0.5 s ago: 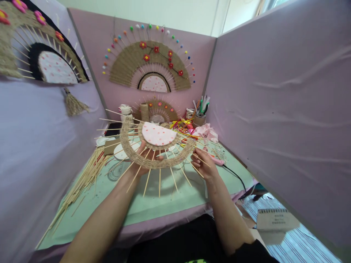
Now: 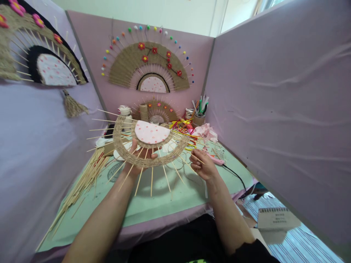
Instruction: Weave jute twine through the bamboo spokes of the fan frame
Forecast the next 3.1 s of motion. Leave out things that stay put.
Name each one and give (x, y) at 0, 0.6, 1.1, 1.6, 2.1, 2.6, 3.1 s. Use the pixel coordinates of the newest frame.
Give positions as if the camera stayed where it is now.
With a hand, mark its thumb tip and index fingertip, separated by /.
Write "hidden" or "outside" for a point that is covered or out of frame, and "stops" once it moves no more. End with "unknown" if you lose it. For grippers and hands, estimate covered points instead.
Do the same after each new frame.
semicircular bamboo and jute fan frame: (150, 143) (141, 141) (140, 142) (146, 144) (153, 147) (148, 143) (151, 144)
left hand: (135, 137)/(155, 138) (127, 136)/(147, 134) (123, 136)/(143, 133) unknown
right hand: (193, 150)/(196, 154) (197, 149)/(196, 150) (200, 146)/(198, 149) (198, 149)/(196, 152) (193, 153)/(191, 153) (201, 150)/(197, 147) (213, 142)/(200, 142)

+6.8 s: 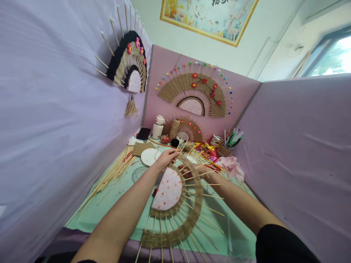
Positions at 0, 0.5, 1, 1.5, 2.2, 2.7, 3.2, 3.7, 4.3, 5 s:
semicircular bamboo and jute fan frame: (173, 197) (173, 198) (173, 199) (171, 197) (170, 197) (170, 196) (170, 195) (170, 191) stops
jute twine strand: (185, 169) (194, 152) (195, 144) (195, 163) (198, 169) (206, 160) (207, 162) (204, 173) (203, 173) (215, 167)
left hand: (181, 153)/(182, 151) (180, 154)/(180, 152) (179, 154)/(179, 152) (178, 154)/(178, 151) (177, 161)/(180, 146) (176, 161)/(181, 145) (175, 160)/(179, 144) (171, 155)/(175, 143) stops
right hand: (184, 174)/(184, 172) (195, 152)/(197, 154) (196, 143)/(199, 146) (196, 165)/(194, 165) (200, 172)/(195, 170) (208, 162)/(206, 161) (211, 163)/(207, 163) (216, 166)/(201, 170) (214, 165)/(202, 173) (222, 162)/(214, 167)

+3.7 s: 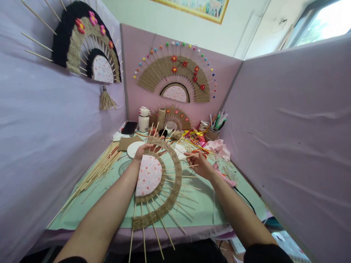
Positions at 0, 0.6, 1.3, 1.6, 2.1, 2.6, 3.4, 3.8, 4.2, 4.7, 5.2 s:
semicircular bamboo and jute fan frame: (156, 180) (156, 180) (155, 178) (156, 176) (160, 173) (169, 173) (176, 169) (174, 168) (172, 165) (171, 157) (171, 155)
jute twine strand: (188, 158) (187, 158) (197, 150) (194, 152) (187, 159) (193, 160) (204, 158) (209, 156) (212, 154) (202, 159) (199, 160)
left hand: (154, 145)/(158, 133) (153, 145)/(156, 131) (152, 144)/(155, 132) (149, 141)/(151, 130) (150, 141)/(151, 131) (159, 145)/(164, 147) (166, 157)/(171, 151) (165, 156)/(169, 153) (162, 153)/(166, 149) (159, 148)/(163, 142) (158, 146)/(162, 140)
right hand: (198, 149)/(185, 155) (196, 149)/(186, 158) (203, 145)/(197, 151) (202, 145)/(191, 151) (194, 153)/(185, 157) (195, 157)/(190, 158) (209, 154)/(201, 156) (218, 152)/(207, 158) (218, 150)/(210, 153) (222, 149)/(202, 152) (214, 155)/(196, 156)

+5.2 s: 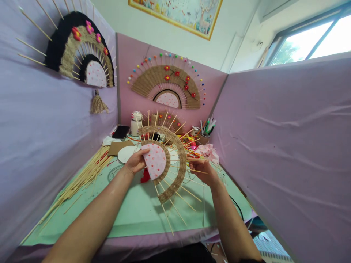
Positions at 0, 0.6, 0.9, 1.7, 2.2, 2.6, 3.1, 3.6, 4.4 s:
semicircular bamboo and jute fan frame: (163, 160) (162, 162) (160, 159) (155, 154) (153, 150) (151, 148) (151, 150) (150, 147) (156, 145)
jute twine strand: (190, 164) (194, 168) (198, 161) (191, 165) (186, 168) (190, 168) (199, 166) (192, 172) (181, 182)
left hand: (150, 151)/(155, 145) (155, 156)/(158, 152) (152, 152)/(154, 148) (147, 148)/(150, 144) (144, 146)/(147, 140) (143, 146)/(145, 141) (144, 146)/(146, 143) (143, 145)/(145, 141) (152, 151)/(154, 147)
right hand: (203, 158)/(187, 160) (200, 165)/(191, 164) (206, 159)/(199, 161) unknown

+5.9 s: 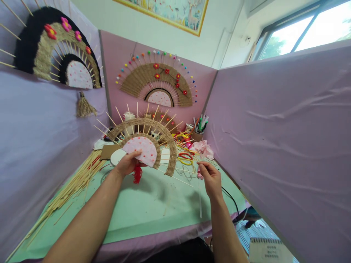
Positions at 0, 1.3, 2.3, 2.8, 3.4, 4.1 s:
semicircular bamboo and jute fan frame: (144, 143) (142, 139) (139, 137) (142, 138) (145, 142) (144, 142)
jute twine strand: (195, 164) (182, 169) (181, 168) (176, 169) (191, 170) (195, 169)
right hand: (200, 164)/(198, 163) (186, 171)/(181, 167) (185, 171)/(181, 169) (179, 173)/(175, 171) (191, 167)/(194, 174) (198, 169)/(200, 172)

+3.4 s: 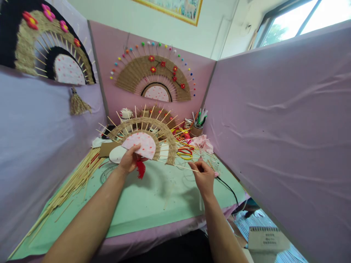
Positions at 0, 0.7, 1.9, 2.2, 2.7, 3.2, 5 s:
semicircular bamboo and jute fan frame: (143, 139) (141, 139) (144, 139) (146, 139) (147, 139) (155, 151) (157, 159)
jute twine strand: (190, 165) (193, 164) (178, 169) (178, 170) (176, 172) (181, 181) hidden
left hand: (142, 146)/(142, 145) (141, 147)/(140, 146) (142, 145)/(143, 144) (143, 146)/(144, 145) (143, 147)/(144, 147) (147, 155)/(148, 154) (147, 160)/(152, 156)
right hand: (190, 162)/(193, 168) (197, 163)/(198, 166) (181, 166)/(176, 172) (179, 166)/(175, 178) (175, 169)/(174, 180) (179, 170)/(179, 173) unknown

